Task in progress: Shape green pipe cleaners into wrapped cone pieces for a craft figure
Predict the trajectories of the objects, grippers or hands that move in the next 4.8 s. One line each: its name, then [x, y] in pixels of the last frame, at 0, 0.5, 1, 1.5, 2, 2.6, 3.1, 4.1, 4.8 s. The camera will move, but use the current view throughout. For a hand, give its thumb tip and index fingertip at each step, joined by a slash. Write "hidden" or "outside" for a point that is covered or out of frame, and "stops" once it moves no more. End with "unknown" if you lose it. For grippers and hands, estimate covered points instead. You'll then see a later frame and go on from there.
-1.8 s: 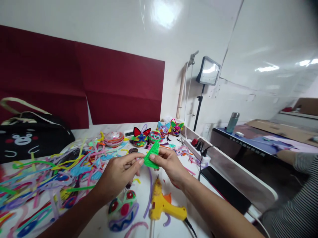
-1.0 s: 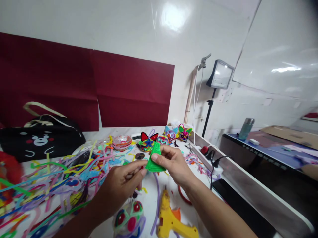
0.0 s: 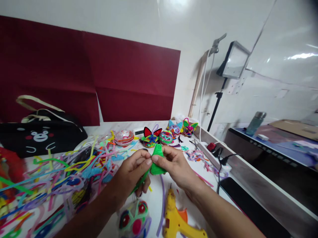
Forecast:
green wrapped pipe cleaner cone: [158, 162] [157, 157] [157, 157] [156, 158] [156, 160] [157, 162] [158, 160] [160, 156] [158, 159]
long green pipe cleaner: [141, 182] [141, 174] hidden hidden hidden hidden hidden hidden hidden
left hand: [153, 159]/[151, 162] [153, 157]/[150, 160] [152, 155]/[149, 157] [152, 156]/[152, 156] [151, 156]/[151, 161] [152, 158]/[152, 163] [153, 158]/[154, 160] [152, 162]/[153, 168] [149, 164]/[151, 170]
right hand: [153, 158]/[155, 162] [157, 150]/[160, 161] [156, 150]/[161, 161] [155, 152]/[155, 160] [156, 149]/[157, 159] [157, 148]/[156, 156] [161, 147]/[165, 158] [165, 144]/[166, 155] [162, 149]/[163, 162]

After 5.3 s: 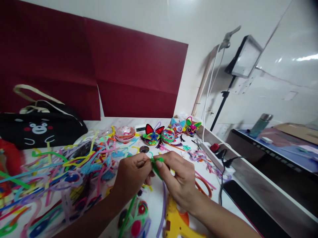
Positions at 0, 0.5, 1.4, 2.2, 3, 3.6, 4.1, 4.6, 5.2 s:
green wrapped pipe cleaner cone: [158, 167] [164, 156] [165, 167] [160, 166] stops
long green pipe cleaner: [129, 212] [163, 200] [162, 185] [199, 176] [187, 154] [175, 143] stops
left hand: [152, 163]/[151, 173] [154, 157]/[154, 172] [151, 150]/[149, 156] [150, 153]/[149, 165] [150, 151]/[153, 156] [149, 151]/[152, 149] [151, 156]/[152, 164] [149, 150]/[151, 147] [151, 156]/[150, 146]
right hand: [159, 165]/[150, 168] [171, 143]/[172, 156] [163, 159]/[158, 154] [159, 157]/[154, 159] [155, 161]/[156, 164] [159, 153]/[161, 160] [159, 160]/[163, 166] [160, 152]/[164, 159] [159, 152]/[160, 155]

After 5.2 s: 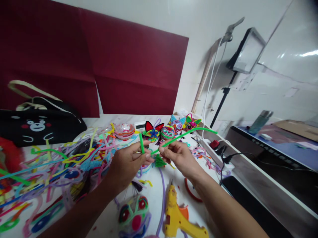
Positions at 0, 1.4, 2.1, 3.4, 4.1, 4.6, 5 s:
green wrapped pipe cleaner cone: [160, 161] [164, 159] [150, 137] [155, 134] [156, 135] stops
long green pipe cleaner: [173, 140] [188, 131] [185, 132] [185, 136] stops
left hand: [151, 152]/[150, 143] [161, 164]/[164, 156] [157, 140]/[152, 133] [155, 134]/[154, 125] [156, 135]/[155, 125] stops
right hand: [159, 148]/[159, 152] [178, 136]/[177, 138] [175, 137]/[175, 140] [169, 139]/[171, 144] [167, 141]/[169, 144] [166, 142]/[168, 146] [166, 144]/[167, 147]

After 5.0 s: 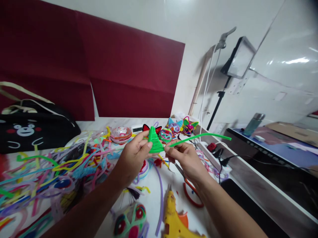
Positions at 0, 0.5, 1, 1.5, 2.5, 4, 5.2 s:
green wrapped pipe cleaner cone: [155, 142] [155, 143] [156, 144] [156, 145] [165, 159] [142, 188] [142, 188]
long green pipe cleaner: [182, 141] [182, 141] [182, 140] [182, 141] [171, 145] [173, 139] [171, 139]
left hand: [155, 141]/[155, 130] [156, 142]/[155, 131] [157, 145]/[157, 131] [158, 144]/[157, 133] [161, 159]/[169, 150] [156, 139]/[159, 141] [168, 156]/[162, 146]
right hand: [165, 149]/[166, 151] [164, 149]/[166, 150] [164, 150]/[166, 151] [164, 153]/[166, 155] [168, 164]/[169, 168] [169, 145]/[174, 151] [165, 152]/[170, 151]

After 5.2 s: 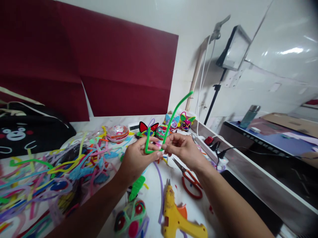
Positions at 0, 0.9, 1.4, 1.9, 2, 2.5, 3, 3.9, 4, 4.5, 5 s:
long green pipe cleaner: [166, 135] [162, 137] [160, 140] [159, 140] [159, 140] [158, 142] [157, 144] [153, 147] [153, 147] [157, 153] [158, 152]
left hand: [163, 152]/[158, 142] [162, 153]/[153, 135] [153, 140]/[152, 137] [154, 144]/[154, 136] [154, 145]/[154, 136] [154, 143]/[155, 138] [153, 145]/[154, 137] [152, 139]/[150, 144] [152, 139]/[149, 143] [158, 144]/[155, 149] [159, 146]/[157, 151]
right hand: [160, 148]/[166, 147] [160, 150]/[165, 148] [158, 155]/[164, 151] [161, 154]/[164, 150] [161, 154]/[163, 150] [161, 155]/[161, 152] [161, 156]/[162, 155] [158, 156]/[160, 156] [159, 155]/[161, 155] [155, 154]/[159, 153] [157, 154]/[160, 148]

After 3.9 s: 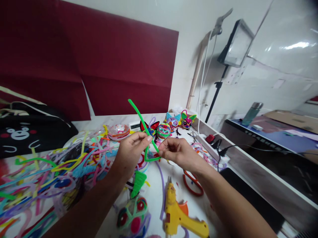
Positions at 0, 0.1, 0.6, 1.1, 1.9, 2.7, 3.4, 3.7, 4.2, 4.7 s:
long green pipe cleaner: [154, 145] [154, 145] [158, 151] [158, 150] [159, 149] [160, 150] [160, 148] [160, 148] [159, 149] [158, 151]
left hand: [153, 137]/[151, 142] [153, 137]/[150, 141] [158, 142]/[155, 147] [160, 144]/[158, 149] [160, 147]/[160, 152] [160, 148]/[153, 139] [160, 145]/[158, 147] [160, 144]/[159, 149] [160, 144]/[158, 150] [159, 146]/[156, 147]
right hand: [159, 154]/[161, 154] [160, 153]/[162, 153] [155, 152]/[159, 151] [158, 152]/[160, 146] [158, 148]/[162, 145] [159, 149]/[161, 146] [162, 148]/[162, 145] [161, 149]/[161, 146] [158, 149]/[161, 148] [157, 149]/[161, 148]

